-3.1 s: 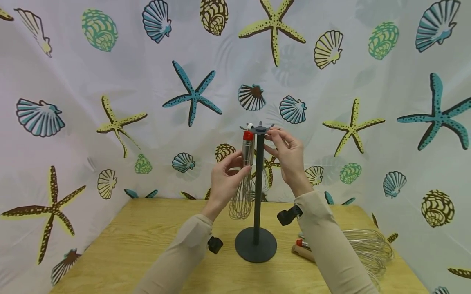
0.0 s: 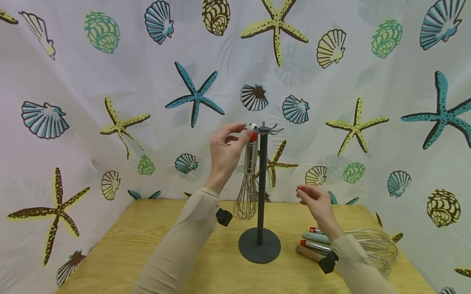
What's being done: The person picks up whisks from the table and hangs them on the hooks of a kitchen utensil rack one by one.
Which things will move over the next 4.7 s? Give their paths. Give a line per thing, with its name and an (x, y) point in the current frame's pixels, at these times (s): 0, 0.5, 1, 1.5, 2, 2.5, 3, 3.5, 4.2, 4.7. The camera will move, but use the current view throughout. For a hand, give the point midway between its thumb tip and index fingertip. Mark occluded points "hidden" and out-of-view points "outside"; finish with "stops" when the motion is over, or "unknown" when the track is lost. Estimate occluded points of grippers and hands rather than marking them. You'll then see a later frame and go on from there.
wooden-handled whisk: (316, 257) (316, 257) (316, 257) (316, 257) (322, 263) (321, 265) (316, 256) (309, 244) (301, 226) (296, 213)
left hand: (235, 131) (241, 132) (241, 132) (238, 133) (238, 132) (238, 133) (239, 133) (246, 135) stops
right hand: (278, 184) (282, 203) (284, 224) (288, 236) (291, 243) (290, 247) (287, 238) (280, 220) (274, 200) (272, 188)

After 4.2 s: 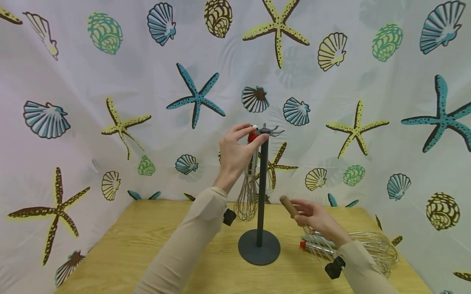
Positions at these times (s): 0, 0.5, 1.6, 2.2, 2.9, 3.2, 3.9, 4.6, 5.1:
wooden-handled whisk: (305, 227) (299, 215) (291, 184) (288, 172) (283, 160) (282, 160) (279, 160) stops
right hand: (275, 201) (273, 190) (271, 161) (271, 150) (267, 140) (266, 140) (262, 141) (260, 143) (260, 146)

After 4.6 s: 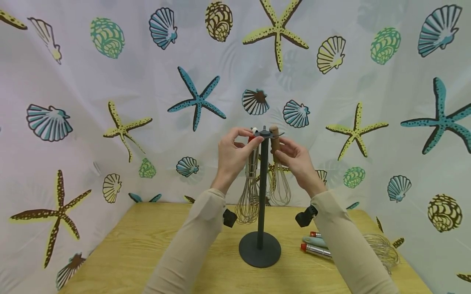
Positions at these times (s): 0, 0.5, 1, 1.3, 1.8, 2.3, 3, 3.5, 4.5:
right hand: (260, 145) (260, 147) (264, 152) (267, 155) (271, 166) (273, 177) (280, 192) (285, 203) (295, 218)

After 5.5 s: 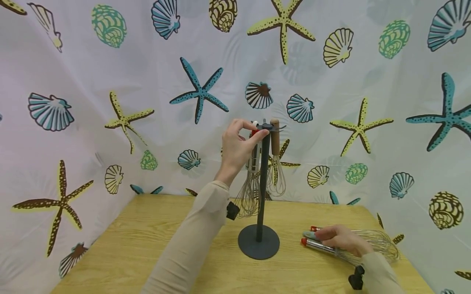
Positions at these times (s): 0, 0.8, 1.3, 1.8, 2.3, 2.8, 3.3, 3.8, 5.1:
small steel whisk with red cap: (336, 252) (335, 255) (335, 255) (329, 248) (321, 237) (312, 226) (304, 211) (297, 194) (293, 168)
left hand: (248, 133) (247, 134) (247, 134) (248, 134) (247, 134) (238, 123) (241, 125) (240, 126) (240, 129)
right hand: (297, 229) (297, 238) (296, 239) (292, 228) (286, 214) (282, 201) (277, 187) (275, 170) (274, 147)

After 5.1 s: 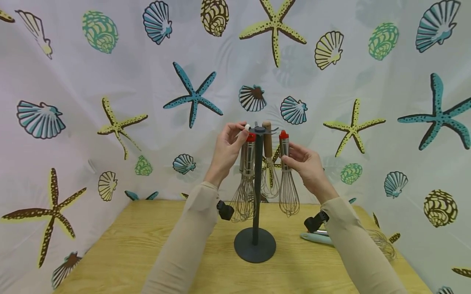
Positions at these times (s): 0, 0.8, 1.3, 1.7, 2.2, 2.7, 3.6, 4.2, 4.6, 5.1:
small steel whisk with red cap: (286, 170) (285, 164) (283, 164) (280, 165) (277, 167) (273, 169) (269, 166) stops
right hand: (268, 150) (266, 143) (263, 146) (261, 147) (258, 146) (255, 147) (257, 150) (261, 157) (263, 163) (268, 173)

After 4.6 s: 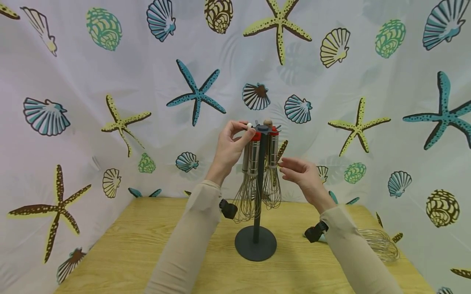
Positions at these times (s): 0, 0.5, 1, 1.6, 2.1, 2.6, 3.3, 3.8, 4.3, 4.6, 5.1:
whisk with light blue handle: (324, 238) (324, 238) (324, 238) (324, 238) (324, 238) (324, 238) (324, 238) (324, 238) (337, 249) stops
right hand: (266, 162) (272, 171) (279, 179) (289, 189) (290, 198) (292, 210) (297, 218) (298, 221) (301, 227) (302, 229) (302, 232)

